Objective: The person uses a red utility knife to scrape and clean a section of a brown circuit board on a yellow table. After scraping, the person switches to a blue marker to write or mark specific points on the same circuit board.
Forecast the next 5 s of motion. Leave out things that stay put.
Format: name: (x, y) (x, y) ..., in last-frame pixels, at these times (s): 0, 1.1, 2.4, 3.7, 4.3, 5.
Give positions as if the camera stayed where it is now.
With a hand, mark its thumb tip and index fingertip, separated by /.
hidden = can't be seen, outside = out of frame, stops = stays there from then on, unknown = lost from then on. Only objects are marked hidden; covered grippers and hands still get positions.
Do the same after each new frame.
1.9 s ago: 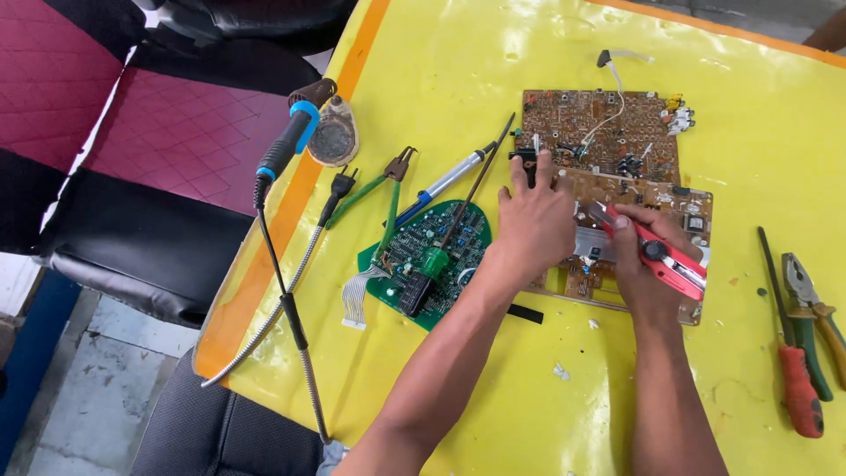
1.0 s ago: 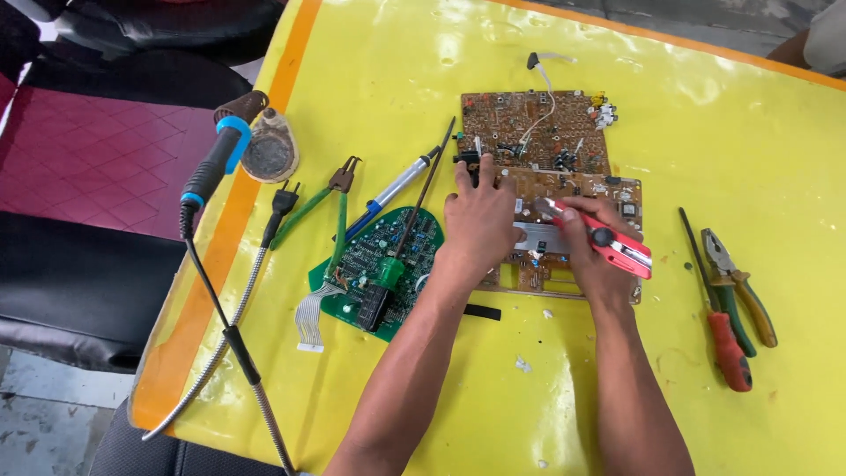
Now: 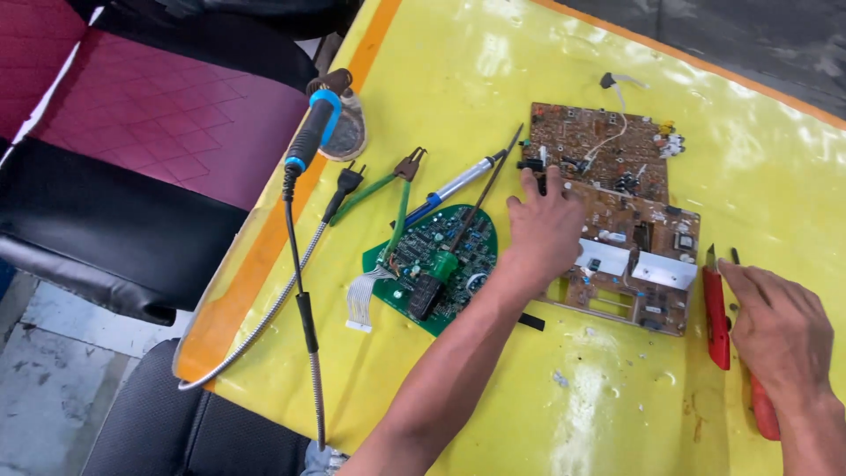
blue and silver pen-shaped tool: (449, 189) (505, 150) (718, 266) (675, 307) (701, 299) (693, 301)
brown circuit board with silver heatsink: (621, 259) (610, 259) (609, 255) (633, 246) (631, 248) (638, 249)
left hand: (552, 230)/(578, 196) (574, 249)/(567, 196) (576, 217)/(530, 192) (600, 220)/(587, 207) (594, 217)/(585, 205) (604, 216)/(596, 210)
right hand: (746, 291)/(724, 265) (564, 127)/(558, 114) (652, 242)/(649, 233) (630, 246)/(648, 239) (633, 243)/(644, 234) (643, 242)/(650, 233)

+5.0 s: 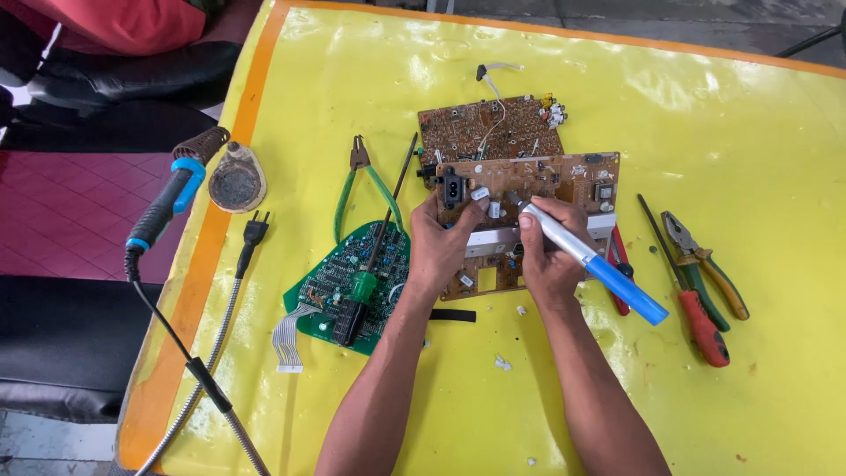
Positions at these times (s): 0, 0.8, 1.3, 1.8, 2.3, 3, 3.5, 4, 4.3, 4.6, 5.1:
blue and silver pen-shaped tool: (590, 260) (603, 236) (606, 237) (610, 230) (614, 229) (606, 226) (601, 220) stops
brown circuit board with silver heatsink: (526, 225) (548, 213) (550, 213) (549, 214) (553, 213) (551, 217) (548, 220) (544, 231) stops
left hand: (486, 202)/(481, 198) (499, 193)/(488, 184) (506, 193)/(491, 179) (500, 178)/(478, 172) (521, 174)/(464, 170) (501, 192)/(507, 174) (503, 193)/(504, 182) (498, 200)/(497, 190) stops
right hand: (527, 217)/(533, 206) (545, 196)/(552, 188) (544, 199)/(550, 191) (545, 197)/(549, 193) (548, 195)/(553, 193) (544, 193)/(547, 193) (537, 195)/(541, 194) (539, 192)/(542, 194) (534, 197)/(537, 199) stops

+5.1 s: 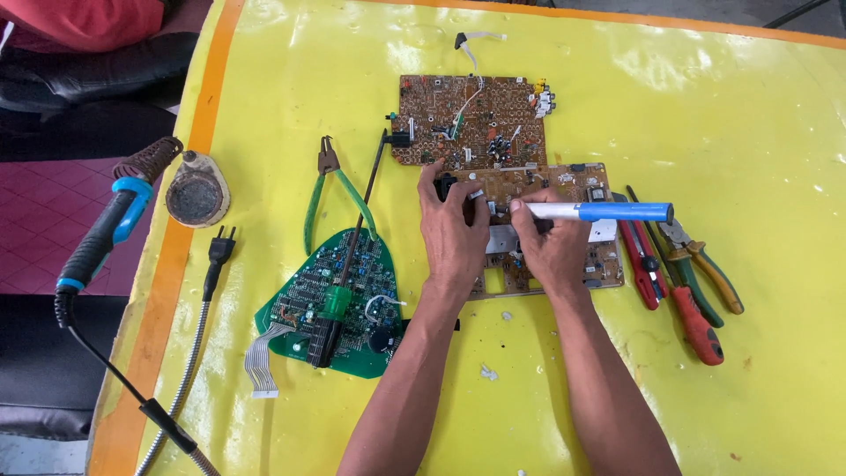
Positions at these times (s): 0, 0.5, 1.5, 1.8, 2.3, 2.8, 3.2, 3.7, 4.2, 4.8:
blue and silver pen-shaped tool: (587, 212) (582, 218) (583, 215) (610, 203) (618, 199) (624, 202) stops
right hand: (515, 199)/(517, 203) (513, 194)/(516, 194) (512, 194)/(517, 190) (547, 180)/(555, 178) (544, 186)/(550, 189) (557, 186)/(561, 189) (560, 186)/(563, 191) (559, 184)/(564, 189) (561, 183)/(563, 192) (564, 181)/(567, 185)

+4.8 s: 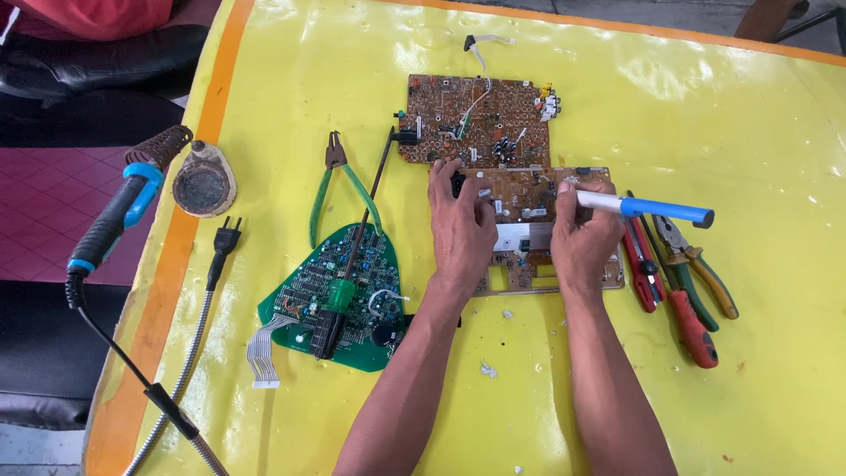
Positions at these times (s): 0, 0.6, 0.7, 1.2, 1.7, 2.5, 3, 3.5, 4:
blue and silver pen-shaped tool: (631, 206) (626, 208) (626, 208) (626, 208) (611, 209) (611, 209) (609, 211) (612, 202) (614, 202)
left hand: (480, 203)/(486, 188) (485, 200)/(484, 188) (484, 199)/(485, 189) (484, 202)/(487, 187) (504, 207)/(501, 194) stops
right hand: (568, 184)/(571, 188) (565, 185)/(569, 188) (565, 184)/(569, 190) (562, 186)/(567, 191) (545, 188)/(550, 190) stops

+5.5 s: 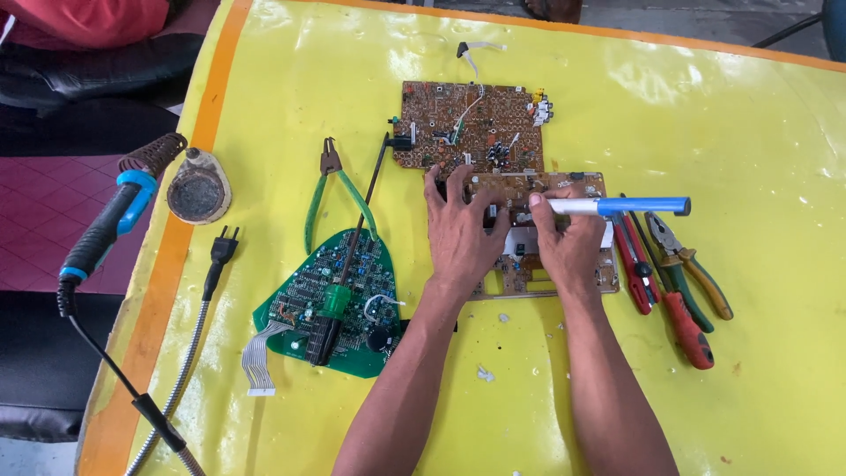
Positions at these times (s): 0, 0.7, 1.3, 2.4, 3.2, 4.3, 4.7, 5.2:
blue and silver pen-shaped tool: (604, 206) (588, 213) (587, 208) (585, 215) (601, 210) (615, 200) (609, 201) (606, 203)
left hand: (502, 211)/(499, 197) (505, 213)/(501, 189) (506, 215)/(494, 188) (504, 216)/(501, 187) (506, 217)/(503, 195) (506, 225)/(502, 207) (477, 210)/(480, 189) (486, 204)/(486, 194)
right hand: (535, 194)/(539, 199) (530, 189)/(537, 182) (525, 190)/(528, 183) (531, 190)/(536, 183) (544, 185)/(547, 180) (553, 186)/(553, 190) (549, 185)/(548, 190) (533, 194)/(544, 185)

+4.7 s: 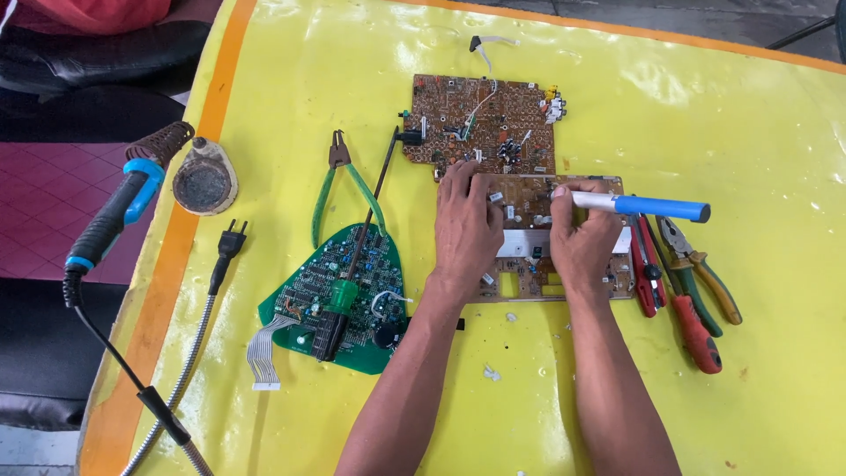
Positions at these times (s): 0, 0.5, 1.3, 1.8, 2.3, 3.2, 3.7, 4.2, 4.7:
blue and silver pen-shaped tool: (624, 204) (621, 206) (654, 196) (657, 196) (646, 203) (655, 199) (660, 192) (666, 194) (656, 196)
right hand: (563, 186)/(561, 191) (547, 194)/(558, 185) (590, 189)/(585, 194) (595, 185)/(591, 187) (588, 183)/(582, 187) (588, 188)/(582, 195) (591, 191)/(583, 196) (598, 189)/(591, 195) (591, 189)/(586, 197)

